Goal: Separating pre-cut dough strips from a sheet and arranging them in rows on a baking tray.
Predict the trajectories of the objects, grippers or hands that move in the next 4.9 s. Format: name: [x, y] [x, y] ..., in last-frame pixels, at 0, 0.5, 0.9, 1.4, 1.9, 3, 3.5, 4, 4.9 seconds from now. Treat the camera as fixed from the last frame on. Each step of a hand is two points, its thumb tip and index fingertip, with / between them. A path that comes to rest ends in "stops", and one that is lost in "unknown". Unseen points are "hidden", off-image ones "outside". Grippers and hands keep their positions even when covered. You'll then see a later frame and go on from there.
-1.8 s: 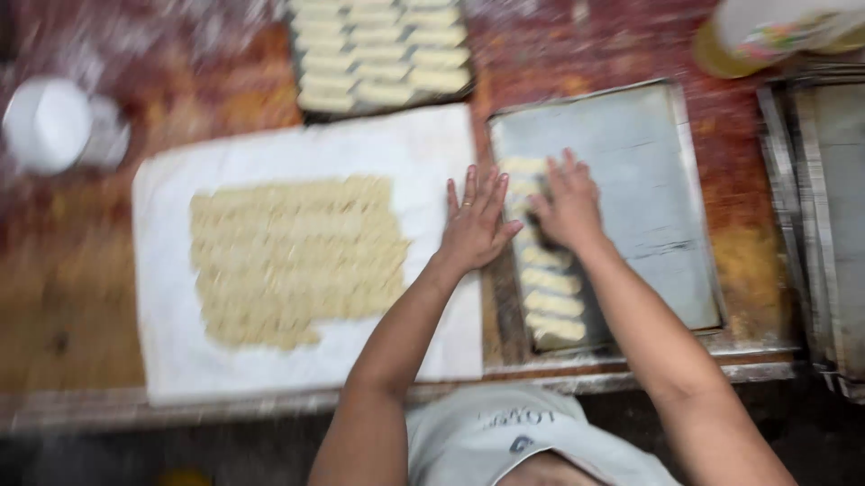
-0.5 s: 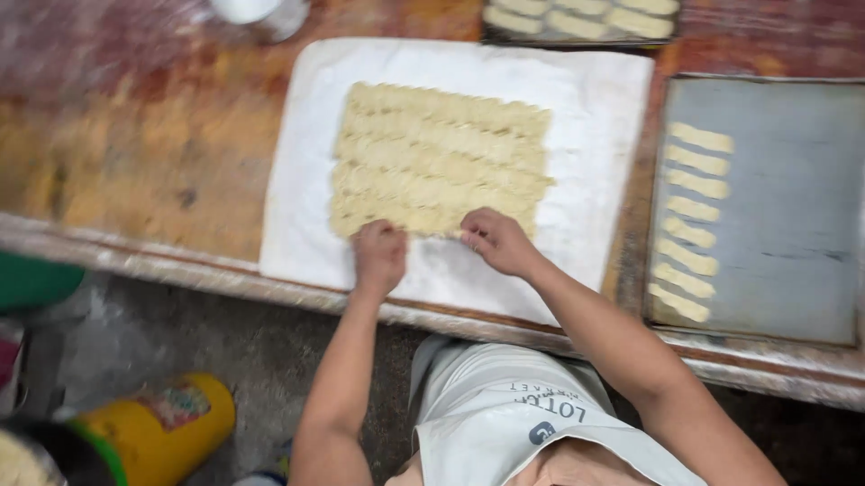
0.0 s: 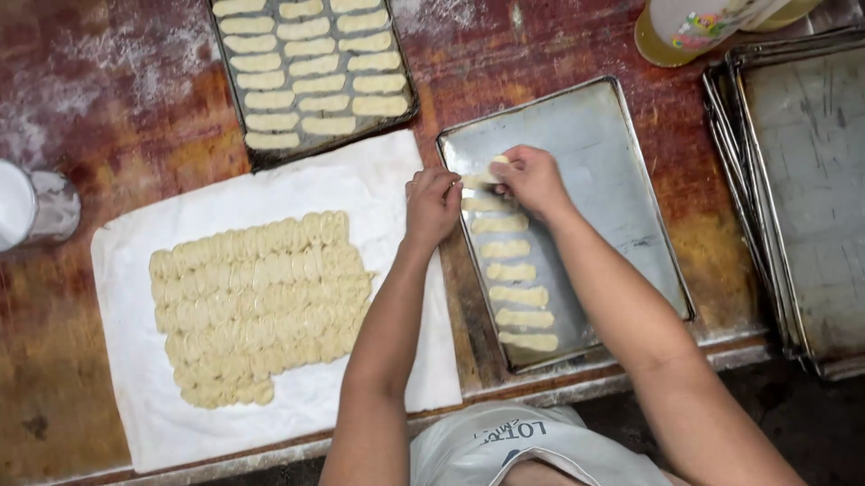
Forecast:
pale dough strip: hidden hidden hidden hidden hidden hidden [271, 400] [503, 205] [475, 141]
left hand: [460, 185]/[459, 181] [476, 173]/[474, 162] [468, 176]/[467, 155] [474, 176]/[473, 164] [497, 190]/[481, 157] [252, 390]/[252, 386] [240, 404]/[239, 399] [375, 267]/[374, 262] [473, 150]/[469, 142]
right hand: [494, 168]/[497, 164] [483, 172]/[481, 164] [484, 171]/[483, 162] [484, 174]/[480, 165] [482, 201]/[478, 162] [303, 395]/[295, 383] [268, 411]/[273, 402] [494, 212]/[501, 205] [482, 148]/[483, 146]

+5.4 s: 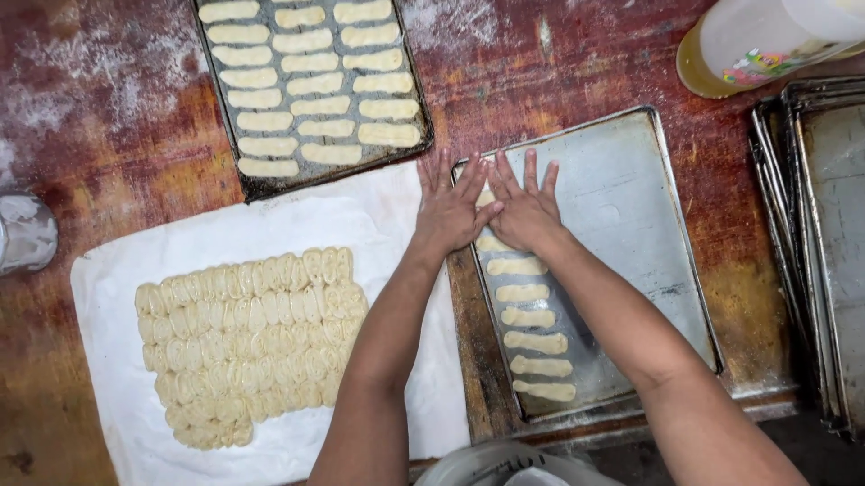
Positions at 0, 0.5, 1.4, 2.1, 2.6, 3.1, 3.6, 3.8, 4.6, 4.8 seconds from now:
pale dough strip: hidden hidden [243, 441] [611, 366] [603, 366] hidden hidden hidden [612, 366] [612, 366]
pale dough strip: hidden hidden hidden hidden hidden hidden hidden hidden [226, 424] [233, 442]
left hand: [506, 202]/[486, 168] [501, 276]/[484, 228] [220, 431]/[224, 429] [548, 376]/[547, 367] [597, 378]/[597, 364] [623, 404]/[617, 365] [632, 439]/[608, 375] [612, 432]/[602, 371] [218, 428]/[218, 422] [216, 431]/[216, 429]
right hand: [489, 211]/[492, 172] [522, 196]/[528, 162] [250, 449]/[252, 446] [617, 367]/[629, 359] [605, 370]/[602, 354] [610, 400]/[609, 360] [603, 421]/[614, 367] [596, 408]/[607, 362] [238, 428]/[242, 419] [242, 450]/[250, 443]

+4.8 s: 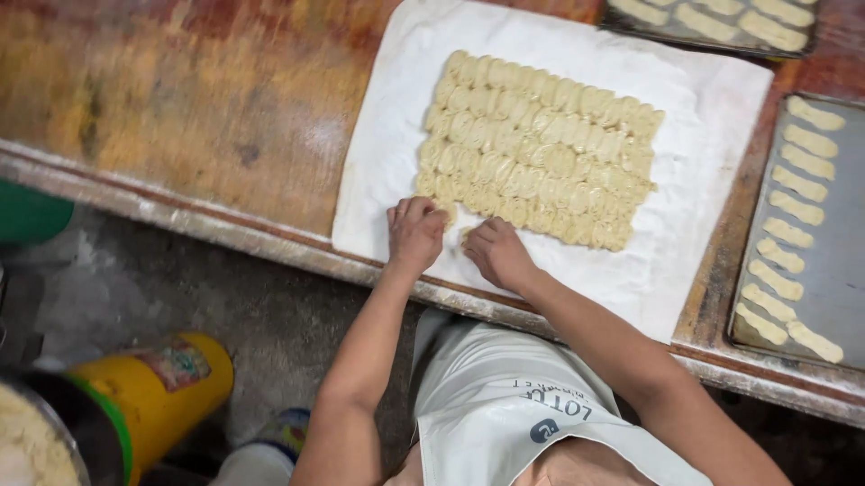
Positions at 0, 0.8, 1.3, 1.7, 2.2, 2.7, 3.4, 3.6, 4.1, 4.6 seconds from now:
pale dough strip: [465, 236] [838, 312] [827, 312] [830, 314] stops
pale dough strip: hidden hidden hidden hidden hidden [449, 220] [846, 297] [862, 299] [850, 295] hidden
left hand: [443, 223]/[444, 221] [818, 315]/[822, 303] [823, 314]/[815, 309] [864, 360]/[840, 312] [695, 260]/[699, 222] [443, 213]/[442, 214] [767, 267]/[763, 258] [842, 292]/[840, 283] [835, 296]/[829, 290] outside
right hand: [463, 249]/[470, 248] [856, 329]/[850, 322] [825, 319]/[817, 317] [814, 353]/[838, 316] [723, 260]/[739, 239] [455, 229]/[458, 223] [842, 293]/[847, 291] [864, 300]/[862, 296] [845, 300]/[839, 303] [836, 335]/[860, 299]

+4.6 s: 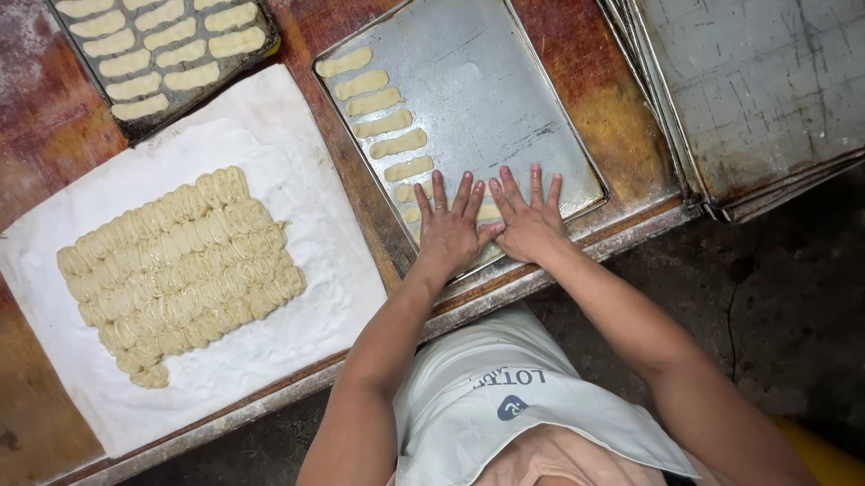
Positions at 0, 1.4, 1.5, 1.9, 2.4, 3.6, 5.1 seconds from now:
pale dough strip: hidden [169, 376] [189, 348] [466, 189] [471, 143] [477, 170] hidden
pale dough strip: hidden [191, 353] [217, 325] [491, 185] hidden [462, 114] [462, 114]
left hand: [507, 225]/[482, 187] [178, 378]/[172, 374] [189, 352]/[188, 345] [458, 193]/[457, 189] [473, 150]/[472, 143] [474, 180]/[472, 170] [495, 201]/[469, 167]
right hand: [496, 234]/[495, 186] [181, 365]/[176, 360] [206, 328]/[202, 323] [496, 182]/[499, 173] [478, 167]/[473, 134] [484, 175]/[480, 169] [486, 210]/[480, 167]

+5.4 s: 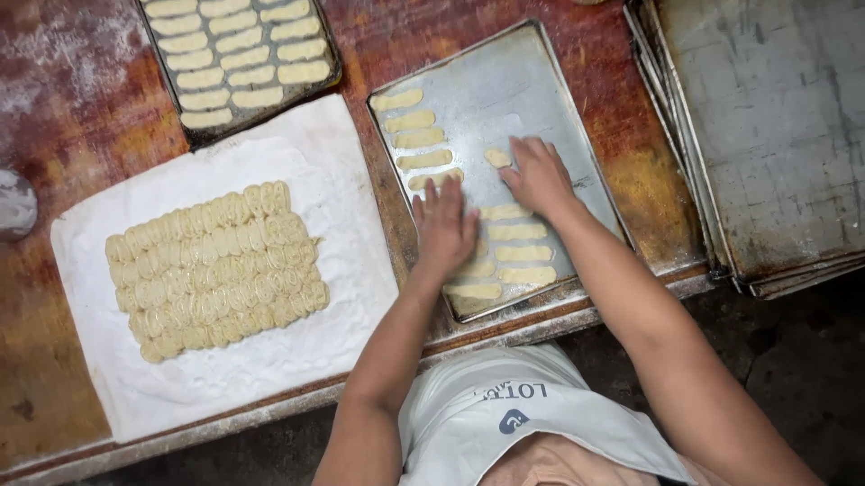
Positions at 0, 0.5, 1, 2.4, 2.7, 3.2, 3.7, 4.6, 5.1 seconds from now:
pale dough strip: [496, 158] [496, 192] stops
pale dough strip: hidden hidden hidden hidden hidden hidden [351, 268] [493, 172] [487, 174]
left hand: [477, 208]/[459, 178] [491, 200]/[490, 186] [493, 196]/[488, 196] [452, 210]/[445, 200] [467, 212]/[464, 201] [306, 294]/[301, 290] [311, 312]/[312, 307] [489, 177]/[485, 173] [513, 200]/[493, 170]
right hand: [503, 171]/[512, 141] [503, 197]/[499, 186] [505, 198]/[504, 195] [532, 211]/[540, 214] [534, 213]/[539, 205] [362, 300]/[354, 293] [362, 260]/[361, 256] [503, 175]/[503, 175] [500, 213]/[501, 172]

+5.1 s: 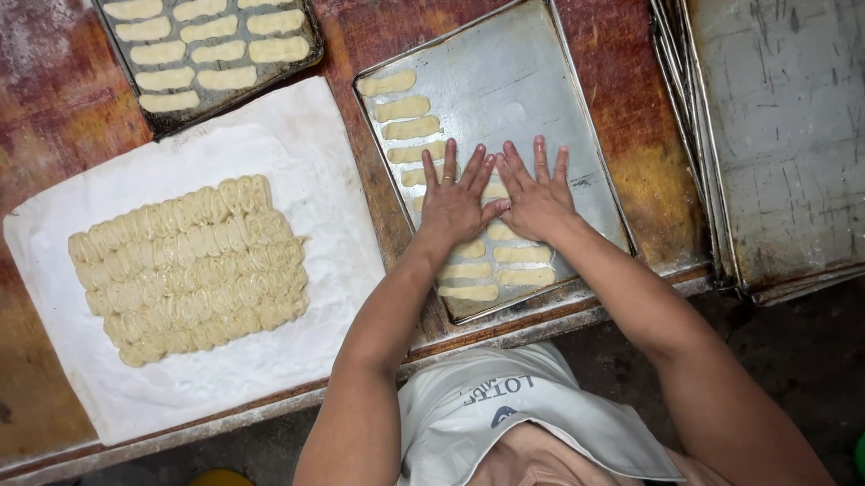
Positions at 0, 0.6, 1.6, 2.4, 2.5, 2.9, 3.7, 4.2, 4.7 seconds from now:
pale dough strip: hidden hidden [507, 141] [491, 142] [489, 142] [480, 142] stops
pale dough strip: hidden hidden hidden hidden hidden hidden [303, 298] [485, 111] [478, 115]
left hand: [514, 199]/[492, 161] [351, 275]/[344, 256] [424, 184]/[422, 175] [506, 168]/[486, 130] [506, 169]/[481, 135] [473, 205]/[451, 154] [271, 313]/[270, 301] [430, 145]/[429, 137] [472, 123]/[469, 115]
right hand: [499, 208]/[500, 162] [405, 246]/[402, 234] [502, 139]/[512, 132] [485, 178]/[483, 135] [494, 184]/[490, 135] [479, 179]/[498, 125] [310, 299]/[315, 293] [502, 102]/[496, 104] [486, 117]/[489, 116]

